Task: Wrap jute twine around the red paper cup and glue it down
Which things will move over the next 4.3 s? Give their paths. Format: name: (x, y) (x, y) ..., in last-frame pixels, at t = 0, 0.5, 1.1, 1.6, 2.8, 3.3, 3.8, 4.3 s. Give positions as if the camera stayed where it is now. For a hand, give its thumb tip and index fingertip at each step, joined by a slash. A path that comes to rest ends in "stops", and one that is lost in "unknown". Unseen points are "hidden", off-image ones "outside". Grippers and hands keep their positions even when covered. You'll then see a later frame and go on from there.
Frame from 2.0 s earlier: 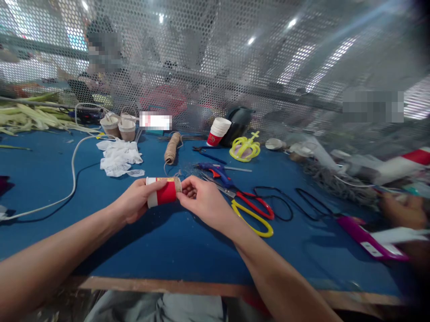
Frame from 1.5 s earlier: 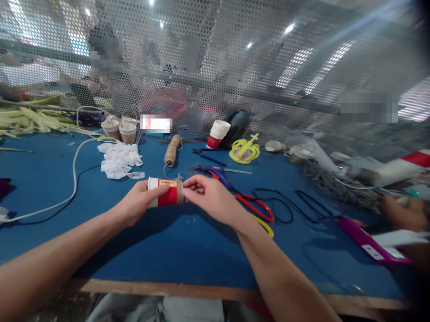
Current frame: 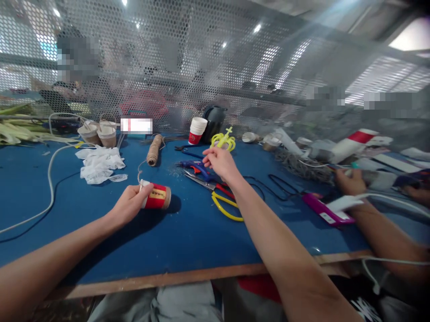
blue hot glue gun: (196, 167) (195, 169) (194, 173) (192, 182) (190, 186) (191, 181) stops
left hand: (157, 184)/(154, 202) (155, 183)/(158, 198) (151, 183)/(150, 196) (151, 180)/(150, 195) (150, 179)/(150, 196) (150, 183)/(147, 199) (151, 185)/(139, 201) (152, 187)/(136, 202)

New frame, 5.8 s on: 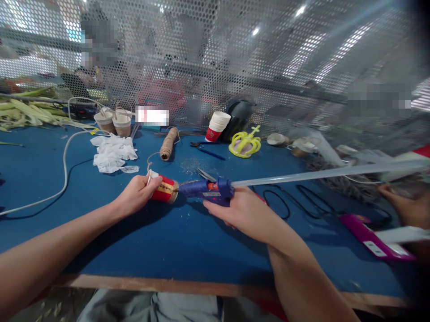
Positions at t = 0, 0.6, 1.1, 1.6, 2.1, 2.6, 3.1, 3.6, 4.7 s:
red and white paper cup: (165, 189) (165, 189) (165, 189) (164, 189) (166, 190) (165, 190) (165, 189) (164, 188) (171, 199)
blue hot glue gun: (210, 189) (210, 183) (210, 183) (209, 188) (206, 179) (211, 183) (208, 181) (211, 184) (214, 164)
jute twine strand: (148, 166) (150, 167) (150, 167) (148, 166) (152, 168) (150, 167) (152, 167) (148, 165) (159, 174)
left hand: (163, 177)/(162, 193) (163, 180)/(158, 197) (162, 180)/(153, 197) (162, 179)/(159, 194) (164, 184)/(148, 198) (163, 182)/(157, 198) (163, 182)/(151, 198) (163, 176)/(163, 191) (167, 191)/(154, 206)
right hand: (205, 201)/(224, 221) (205, 195)/(217, 210) (204, 194)/(214, 209) (207, 200)/(219, 217) (200, 192)/(209, 202) (204, 196)/(215, 210) (202, 193)/(211, 205) (205, 198)/(215, 209) (163, 172)/(165, 186)

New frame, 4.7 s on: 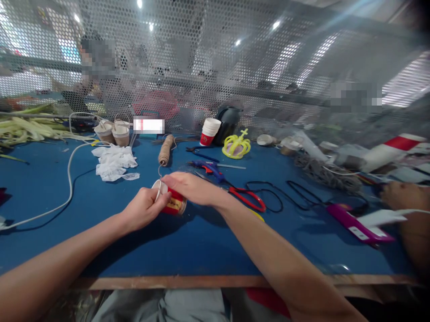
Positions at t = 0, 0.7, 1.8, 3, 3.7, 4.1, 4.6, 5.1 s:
red and white paper cup: (172, 201) (174, 206) (174, 205) (165, 193) (165, 190) (168, 189) (164, 194) (170, 204)
jute twine strand: (160, 179) (191, 193) (189, 189) (180, 182) (178, 184) (183, 182) (178, 183) (161, 180)
left hand: (168, 195)/(157, 209) (175, 192)/(172, 211) (174, 199)/(171, 218) (165, 179)/(170, 191) (166, 183)/(171, 192) (166, 192)/(172, 195) (169, 181)/(172, 190) (176, 194)/(168, 208)
right hand: (164, 177)/(166, 190) (193, 180)/(192, 177) (184, 182)/(185, 181) (185, 178)/(188, 184) (177, 192)/(185, 188) (185, 181)/(187, 184) (180, 192)/(184, 196) (178, 183)/(163, 188)

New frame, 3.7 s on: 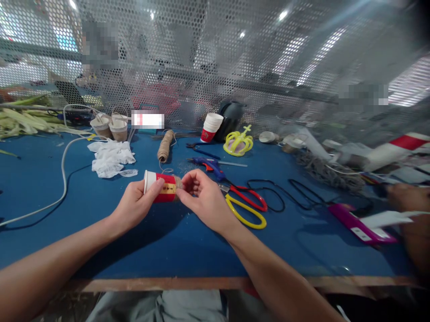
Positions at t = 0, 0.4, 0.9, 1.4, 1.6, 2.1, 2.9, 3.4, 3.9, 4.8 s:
red and white paper cup: (163, 188) (167, 187) (162, 191) (169, 203) (168, 205) (161, 194) stops
blue hot glue gun: (209, 165) (209, 165) (209, 165) (209, 165) (209, 165) (210, 164) (208, 180) (205, 187) (205, 193) (207, 189)
jute twine strand: (177, 182) (182, 180) (177, 181) (160, 177) (159, 176) (156, 172) (148, 171) stops
left hand: (164, 180)/(169, 190) (164, 190)/(170, 193) (167, 178)/(170, 188) (175, 192)/(166, 207) (175, 192)/(163, 208) (165, 180)/(159, 194) stops
right hand: (176, 190)/(184, 186) (184, 179)/(186, 181) (179, 189)/(183, 195) (177, 181)/(161, 186) (176, 182)/(159, 186) (212, 172)/(214, 169) (200, 193)/(205, 201) (200, 199)/(205, 210) (203, 204)/(207, 210) (204, 198)/(212, 208)

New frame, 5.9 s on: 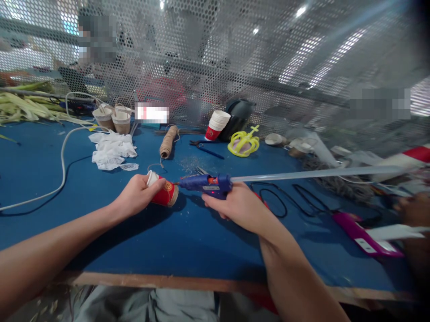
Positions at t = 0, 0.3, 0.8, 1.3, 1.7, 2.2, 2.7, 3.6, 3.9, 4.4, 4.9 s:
red and white paper cup: (163, 191) (163, 191) (163, 190) (163, 191) (164, 191) (162, 190) (164, 192) (169, 193) (167, 197) stops
blue hot glue gun: (208, 183) (212, 188) (211, 187) (210, 191) (205, 182) (208, 196) (205, 182) (203, 164) (210, 164) stops
jute twine strand: (150, 166) (149, 166) (149, 166) (151, 166) (152, 167) (149, 166) (152, 167) (158, 169) (161, 178) (189, 179) (190, 180)
right hand: (205, 195)/(212, 208) (207, 200)/(213, 213) (206, 200)/(215, 213) (208, 202)/(212, 212) (201, 194)/(208, 205) (207, 206)/(215, 218) (200, 195)/(206, 204) (200, 161)/(207, 172) (159, 179)/(152, 181) (188, 162)/(188, 166) (193, 159)/(193, 166)

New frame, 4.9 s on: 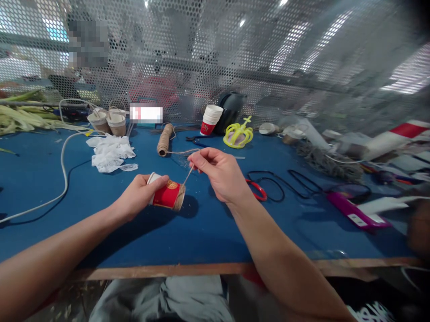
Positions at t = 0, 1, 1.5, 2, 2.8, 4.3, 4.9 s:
red and white paper cup: (167, 192) (170, 195) (170, 193) (168, 192) (163, 183) (159, 180) (157, 178)
jute twine strand: (188, 174) (186, 178) (185, 178) (184, 180) (178, 172) (173, 171) (171, 169)
left hand: (171, 176)/(167, 190) (173, 183)/(166, 200) (171, 185)/(158, 205) (168, 186)/(148, 206) (164, 170)/(164, 184) (162, 166)/(165, 173) (157, 160)/(163, 168)
right hand: (189, 154)/(190, 160) (182, 161)/(185, 168) (180, 164)/(183, 171) (177, 169)/(181, 175) (180, 166)/(183, 175) (174, 183)/(177, 184) (173, 187)/(178, 186)

